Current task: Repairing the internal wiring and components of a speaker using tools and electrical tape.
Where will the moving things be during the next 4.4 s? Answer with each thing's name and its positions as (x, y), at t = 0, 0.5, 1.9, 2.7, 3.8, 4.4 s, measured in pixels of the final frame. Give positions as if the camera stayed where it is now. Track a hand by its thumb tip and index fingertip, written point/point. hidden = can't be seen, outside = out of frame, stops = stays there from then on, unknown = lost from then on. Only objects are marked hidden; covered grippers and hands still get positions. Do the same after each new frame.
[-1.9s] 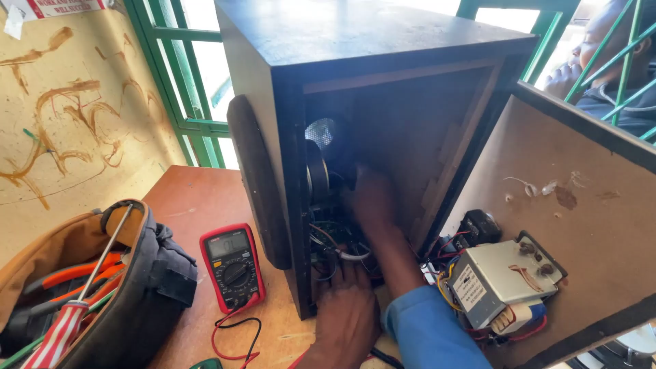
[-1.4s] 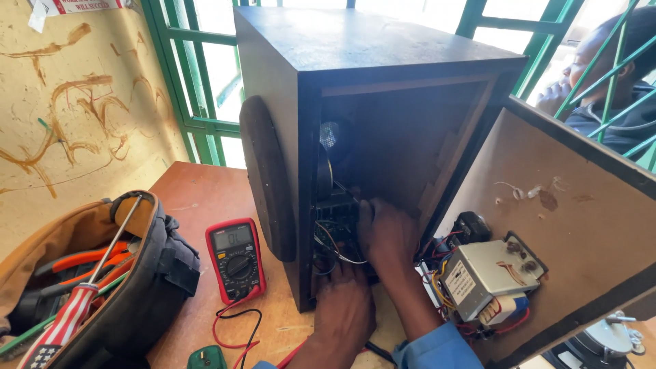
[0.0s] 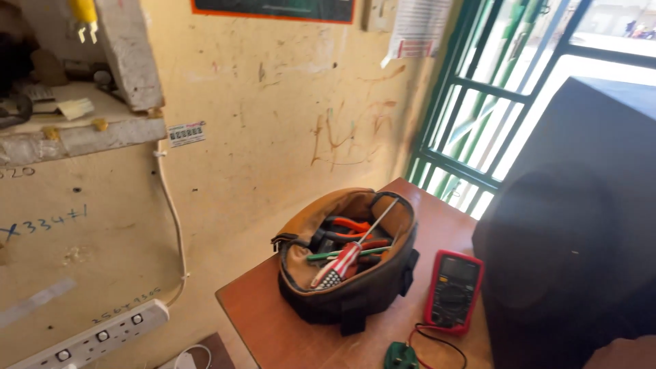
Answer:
black and tan tool bag: (348, 261) (324, 258) (337, 276) (321, 277) (325, 255) (331, 272)
flag-pattern screwdriver: (348, 253) (348, 253) (421, 279) (341, 286) (323, 321) (323, 321)
green toothbrush: (343, 254) (343, 254) (410, 277) (348, 231) (342, 272) (342, 272)
orange and grey long-nose pliers: (343, 238) (343, 238) (354, 268) (299, 239) stops

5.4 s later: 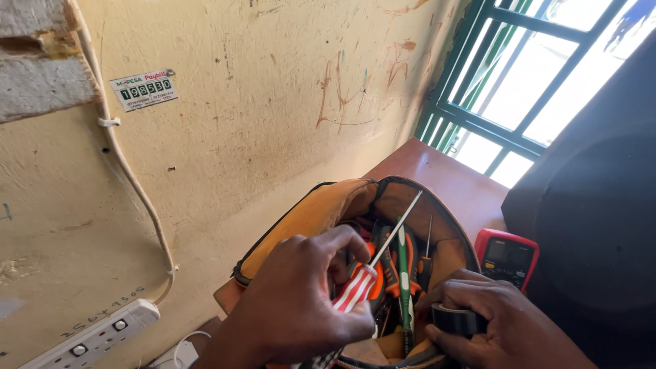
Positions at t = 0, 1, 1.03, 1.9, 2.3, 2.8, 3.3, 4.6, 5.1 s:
black and tan tool bag: (374, 272) (373, 271) (373, 271) (376, 277) (371, 277) (368, 278) (366, 276) (368, 289) (370, 283)
flag-pattern screwdriver: (359, 284) (349, 228) (350, 228) (343, 218) (348, 215) (345, 220) (342, 214) (348, 199) (358, 209)
orange and grey long-nose pliers: (377, 266) (384, 275) (384, 275) (370, 256) (371, 247) (380, 263) (380, 263) (404, 241) (404, 247)
black electrical tape roll: (457, 319) (443, 311) (443, 312) (440, 340) (439, 353) (440, 342) (440, 308) (445, 361) (449, 346)
left hand: (366, 311)/(366, 276) (384, 306)/(368, 265) (382, 311)/(369, 264) (363, 277)/(371, 249) (366, 272)/(360, 247) (346, 290)/(337, 223) (365, 322)/(359, 189) (367, 246)/(342, 206) (372, 262)/(356, 203)
right hand: (420, 331)/(423, 323) (416, 323)/(409, 299) (416, 325)/(407, 300) outside/(401, 354) outside/(394, 336) (418, 349)/(417, 340) (413, 333)/(408, 319) outside/(412, 363) (414, 352)/(415, 346)

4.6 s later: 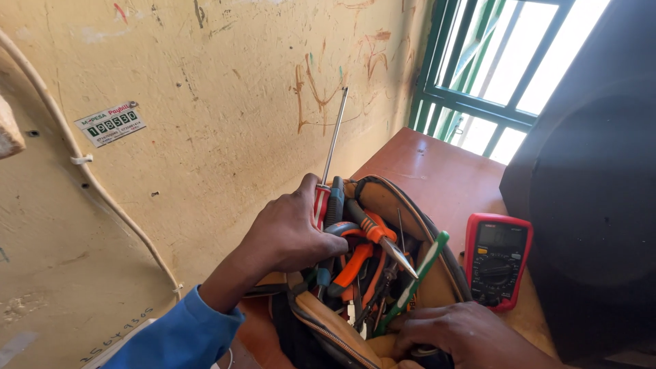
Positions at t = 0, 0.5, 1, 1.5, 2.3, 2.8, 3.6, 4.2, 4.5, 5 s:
black and tan tool bag: (369, 287) (370, 281) (370, 275) (362, 274) (357, 276) (326, 259) stops
flag-pattern screwdriver: (321, 202) (332, 210) (381, 256) stops
black electrical tape roll: (430, 356) (434, 340) (427, 331) (426, 294) (407, 298) (526, 349) outside outside outside outside
red-handled scissors: hidden hidden hidden hidden (325, 193) (519, 229) outside outside outside outside
left hand: (343, 247)/(317, 209) (349, 262)/(332, 205) (312, 228)/(327, 232) (329, 225)/(328, 222) (304, 165)/(310, 163) (451, 254)/(435, 253) outside outside outside outside
right hand: outside/(400, 360) (397, 349)/(402, 343) (395, 341)/(386, 337) (387, 297)/(385, 280) (372, 302)/(381, 299) (479, 344)/(457, 304) outside outside outside outside

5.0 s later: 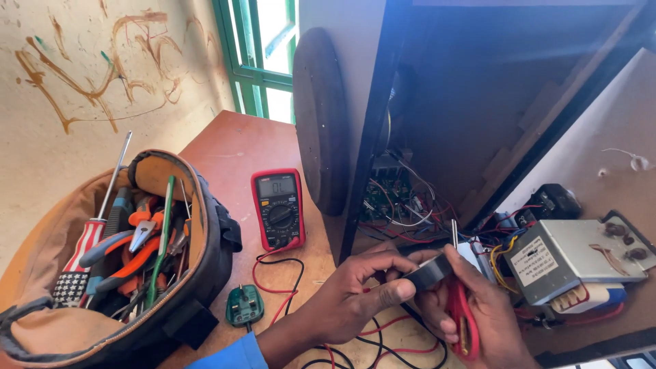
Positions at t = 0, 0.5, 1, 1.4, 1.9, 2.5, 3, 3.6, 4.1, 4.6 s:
black electrical tape roll: (427, 274) (418, 268) (396, 270) (389, 270) (387, 276) (388, 278) (388, 278) (385, 278) (382, 295) (384, 292)
red-handled scissors: (458, 292) (452, 293) (437, 287) (443, 278) (442, 278) (442, 281) (441, 279) (450, 285) (446, 289) (439, 287)
left hand: (411, 286)/(423, 278) (407, 278)/(410, 276) (403, 277)/(396, 274) (412, 283)/(391, 279) (417, 292)/(395, 285) (421, 282)/(408, 282) (422, 280)/(407, 285) (415, 286)/(392, 288) (407, 267)/(394, 297) (404, 252)/(380, 291)
right hand: (450, 248)/(406, 263) (439, 254)/(401, 258) (422, 270)/(399, 260) (416, 275)/(410, 256) (419, 281)/(410, 273) (418, 274)/(411, 277) (416, 274)/(410, 275) (417, 280)/(419, 281) (411, 289)/(406, 285) (419, 293)/(420, 299)

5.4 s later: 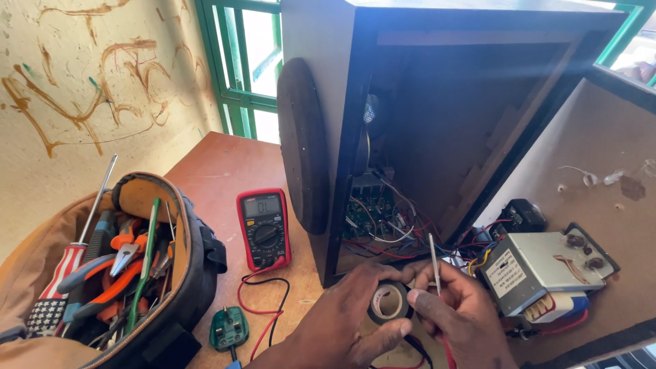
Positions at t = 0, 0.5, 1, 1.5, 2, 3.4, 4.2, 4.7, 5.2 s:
black electrical tape roll: (388, 302) (383, 304) (367, 308) (353, 290) (355, 287) (366, 280) (344, 296) (332, 304) (332, 304)
red-handled scissors: (439, 292) (439, 299) (467, 305) (401, 300) (418, 329) (422, 314) (414, 316) (419, 323) (426, 335)
strip of black tape: hidden hidden (403, 297) (378, 275) (377, 264) hidden (378, 282) (413, 272) (438, 213)
left hand: (407, 328)/(401, 277) (399, 326)/(400, 276) (390, 308)/(386, 297) (368, 283)/(375, 269) (356, 285)/(380, 281) (377, 284)/(393, 249) (355, 326)/(384, 292) outside/(405, 256) (410, 246)/(400, 206)
right hand: (410, 293)/(417, 294) (407, 287)/(421, 291) (425, 291)/(452, 305) (399, 314)/(412, 305) (422, 346)/(426, 334) (445, 345)/(430, 316) (423, 338)/(431, 329) (419, 290)/(404, 300) (425, 233)/(424, 216)

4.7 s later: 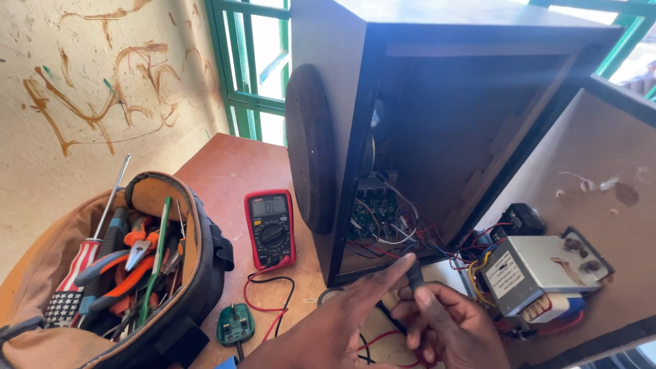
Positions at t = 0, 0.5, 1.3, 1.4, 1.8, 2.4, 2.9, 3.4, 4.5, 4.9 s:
green three-pin plug: (235, 324) (235, 324) (235, 324) (272, 334) (263, 298) (243, 258) (231, 235) stops
strip of black tape: (414, 273) (440, 217) (425, 178) (419, 178) (429, 173) (432, 178) (447, 182) (440, 195) (414, 186) (392, 187)
left hand: (397, 364)/(407, 256) (412, 247)/(403, 209) (362, 352)/(343, 321) (304, 367)/(297, 326) (251, 323)/(258, 299) (247, 243)/(246, 222) (368, 244)/(340, 259) (410, 175)/(395, 177) (400, 174)/(397, 176) (387, 193)/(386, 181)
right hand: (420, 291)/(405, 300) (427, 235)/(426, 219) (402, 194)/(427, 175) (402, 194)/(427, 173) (409, 188)/(428, 170) (409, 204)/(429, 182) (420, 202)/(442, 187) (413, 210)/(436, 198) (426, 175)/(415, 185) (390, 180)/(387, 196)

